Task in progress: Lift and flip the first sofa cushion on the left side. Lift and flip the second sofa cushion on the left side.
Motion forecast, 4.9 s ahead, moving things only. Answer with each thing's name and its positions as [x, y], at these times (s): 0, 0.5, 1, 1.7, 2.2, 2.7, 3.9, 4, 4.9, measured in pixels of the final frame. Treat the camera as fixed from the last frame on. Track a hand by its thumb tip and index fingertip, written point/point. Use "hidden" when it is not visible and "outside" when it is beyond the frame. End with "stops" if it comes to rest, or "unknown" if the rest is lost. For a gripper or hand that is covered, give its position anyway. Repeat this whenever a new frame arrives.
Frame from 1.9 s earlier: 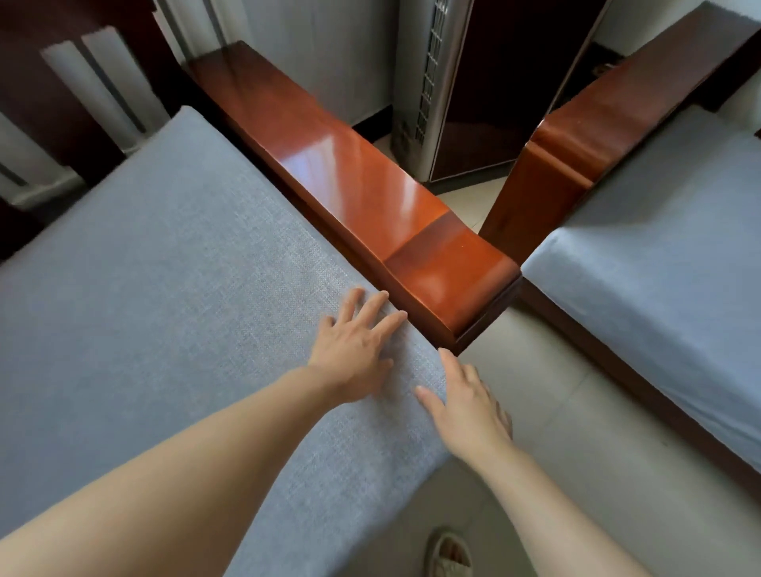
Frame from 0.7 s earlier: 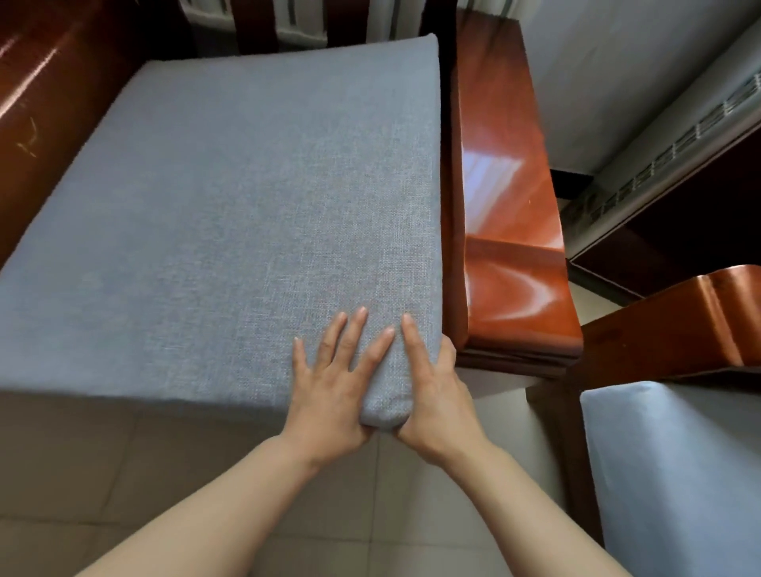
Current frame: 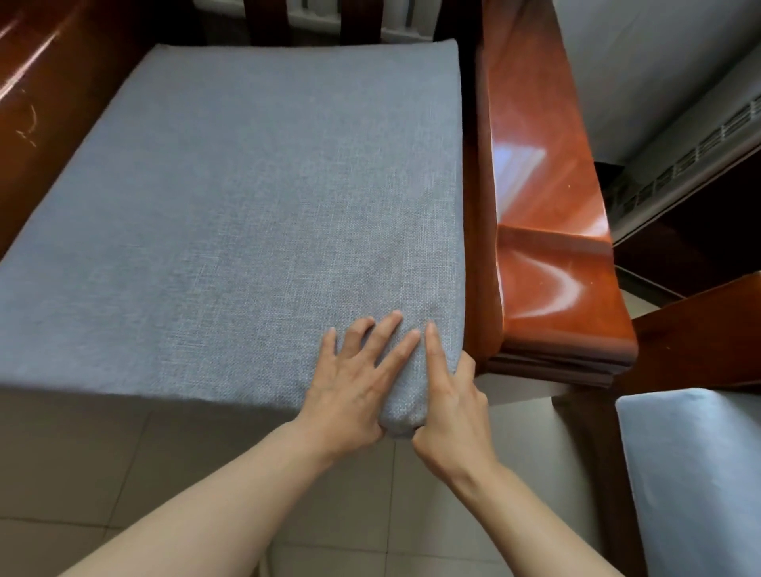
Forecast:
blue-gray fabric sofa cushion: [274, 196] [272, 211] [267, 233] [259, 217] [261, 198] [273, 194] stops
left hand: [384, 434]/[409, 329] [340, 427]/[365, 356] [199, 432]/[215, 332] [222, 390]/[231, 303] [209, 360]/[218, 295] [54, 490]/[55, 351] unknown
right hand: [418, 417]/[432, 319] [374, 420]/[379, 352] [222, 414]/[249, 353] [234, 372]/[251, 314] [267, 334]/[272, 298] [248, 418]/[258, 322] unknown

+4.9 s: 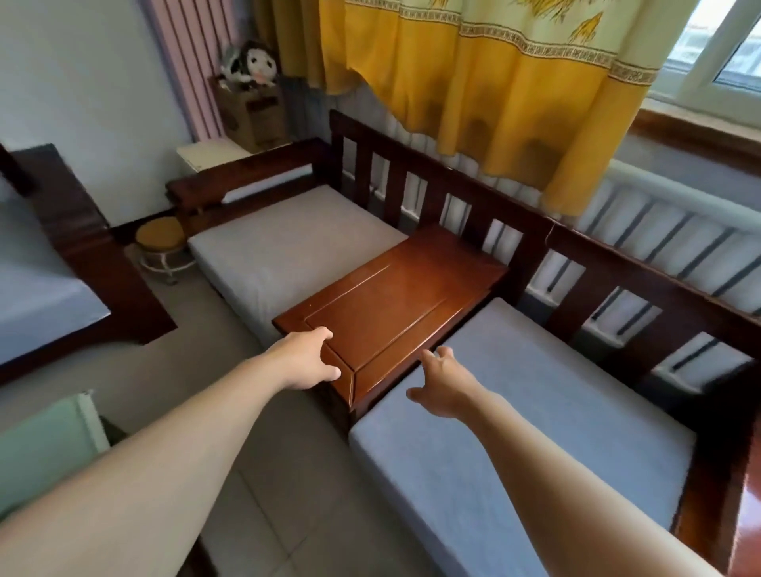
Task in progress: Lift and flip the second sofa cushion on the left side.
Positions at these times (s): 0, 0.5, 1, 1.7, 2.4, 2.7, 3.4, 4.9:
gray zippered sofa cushion: [297, 250] [297, 250] [297, 250] [297, 250] [297, 250] [297, 250] [285, 256] [280, 269]
left hand: [339, 368]/[329, 328] [224, 283]/[215, 259] [164, 218]/[163, 205] [183, 172]/[191, 164] [185, 225]/[207, 214] [200, 271]/[226, 254] [225, 278]/[223, 278] [184, 289]/[188, 294]
right hand: [410, 386]/[420, 362] [286, 288]/[294, 264] [212, 222]/[227, 207] [216, 173]/[236, 165] [204, 237]/[232, 227] [216, 285]/[241, 264] [237, 289]/[237, 291] [188, 326]/[189, 305]

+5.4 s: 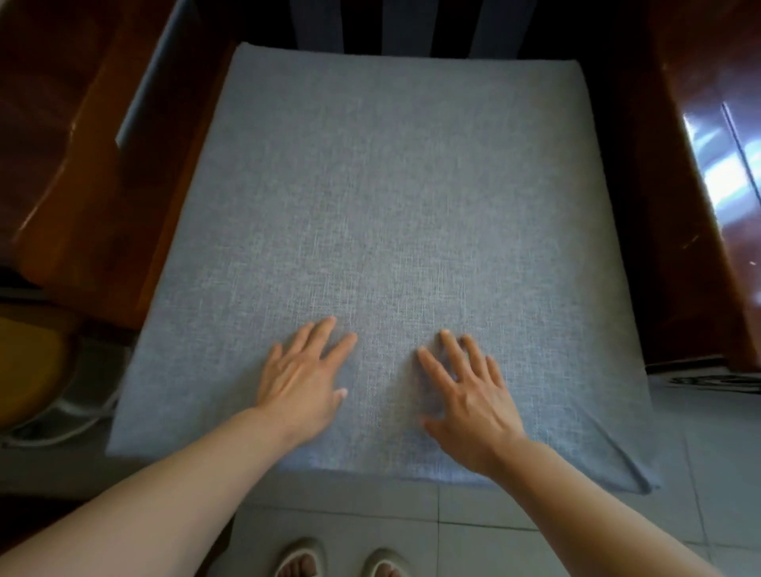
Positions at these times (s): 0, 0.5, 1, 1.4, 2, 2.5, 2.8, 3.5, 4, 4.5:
left hand: [347, 381]/[353, 324] [350, 247]/[347, 228] [263, 28]/outside [341, 46]/[321, 6] [535, 87]/[530, 52] [407, 167]/[383, 154] [314, 173]/[289, 157] [230, 243]/[208, 216] [314, 287]/[285, 249] [503, 300]/[479, 261]
right hand: [418, 410]/[420, 339] [374, 247]/[383, 213] outside [375, 47]/[388, 21] [606, 53]/[615, 25] [450, 171]/[461, 140] [343, 167]/[353, 137] [243, 227]/[256, 195] [387, 256]/[400, 222] [538, 320]/[544, 284]

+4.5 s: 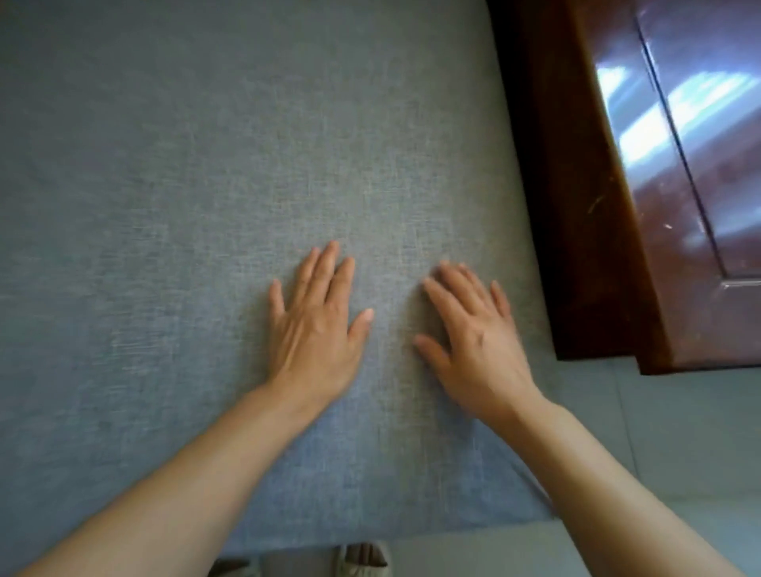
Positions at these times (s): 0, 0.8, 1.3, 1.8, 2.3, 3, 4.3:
gray zippered sofa cushion: [250, 202] [250, 202] [250, 202] [247, 258] [248, 265] [258, 310] [246, 269]
left hand: [371, 304]/[347, 252] [159, 408]/[118, 336] outside/[158, 476] [108, 546]/[141, 536] outside outside [269, 387]/[261, 301]
right hand: [417, 326]/[431, 274] [276, 330]/[320, 245] outside/[237, 494] [254, 536]/[243, 545] [244, 556]/[228, 543] outside [337, 381]/[302, 297]

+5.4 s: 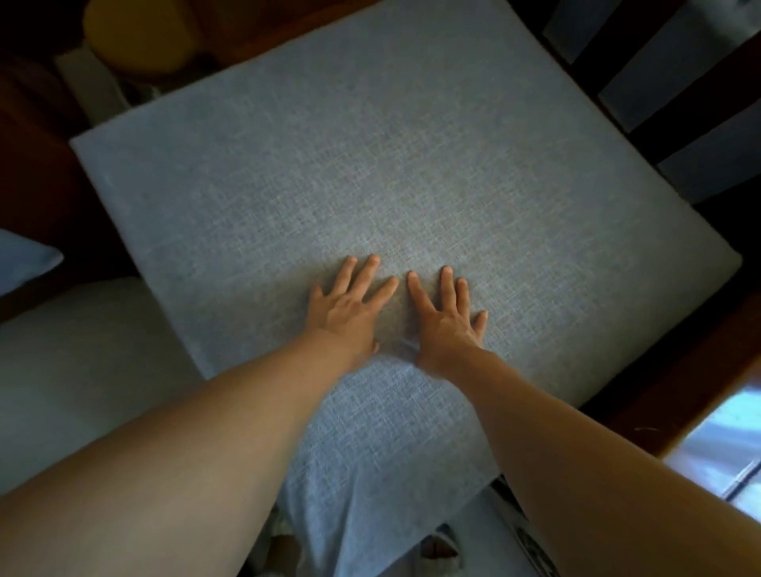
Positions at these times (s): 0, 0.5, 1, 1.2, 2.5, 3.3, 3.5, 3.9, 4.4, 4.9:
gray zippered sofa cushion: [398, 232] [429, 274] [418, 367] [417, 381] [420, 455] [427, 501] [435, 505] [484, 520] [559, 561] [545, 569]
left hand: [378, 338]/[394, 268] [364, 493]/[355, 417] [379, 546]/[360, 499] [384, 530]/[359, 493] [380, 492]/[413, 509] [370, 513]/[402, 551] [369, 510]/[402, 558] [372, 523]/outside [374, 552]/outside [393, 547]/outside
right hand: [408, 357]/[413, 269] [422, 488]/[376, 402] [416, 498]/[380, 451] [410, 487]/[377, 456] [418, 451]/[429, 489] [410, 472]/[426, 521] [419, 474]/[433, 533] [426, 497]/[442, 567] [480, 553]/outside outside/[511, 554]

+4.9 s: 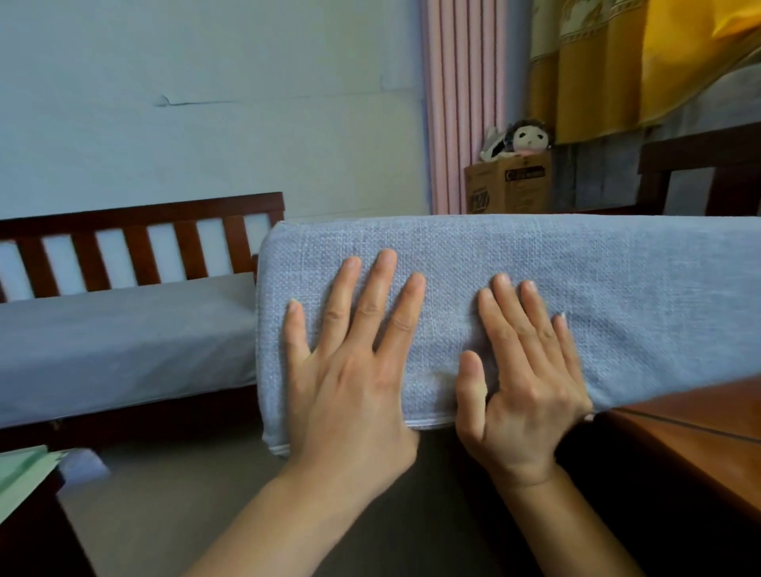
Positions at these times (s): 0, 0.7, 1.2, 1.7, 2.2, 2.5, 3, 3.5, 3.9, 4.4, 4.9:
gray zippered sofa cushion: [523, 309] [465, 152] [479, 39] [461, 41] [432, 77] [420, 76] [403, 75] [396, 65] [376, 74] [347, 76] [365, 70]
left hand: [411, 414]/[409, 274] [423, 242]/[397, 131] [397, 125]/[376, 39] [381, 110]/[366, 57] [363, 118]/[352, 91] [362, 116]/[353, 95] [363, 106]/[363, 89] [323, 55]/[351, 93] [324, 76]/[355, 95] [325, 107]/[346, 105] [346, 87]/[364, 89]
right hand: [477, 343]/[487, 287] [426, 145]/[448, 119] [394, 50]/[407, 48] [377, 53]/[391, 59] [358, 66]/[371, 89] [356, 75]/[370, 95] [369, 77]/[386, 93] [368, 88]/[387, 91] [362, 93]/[388, 90] [274, 130]/[313, 94] [310, 118]/[348, 84]

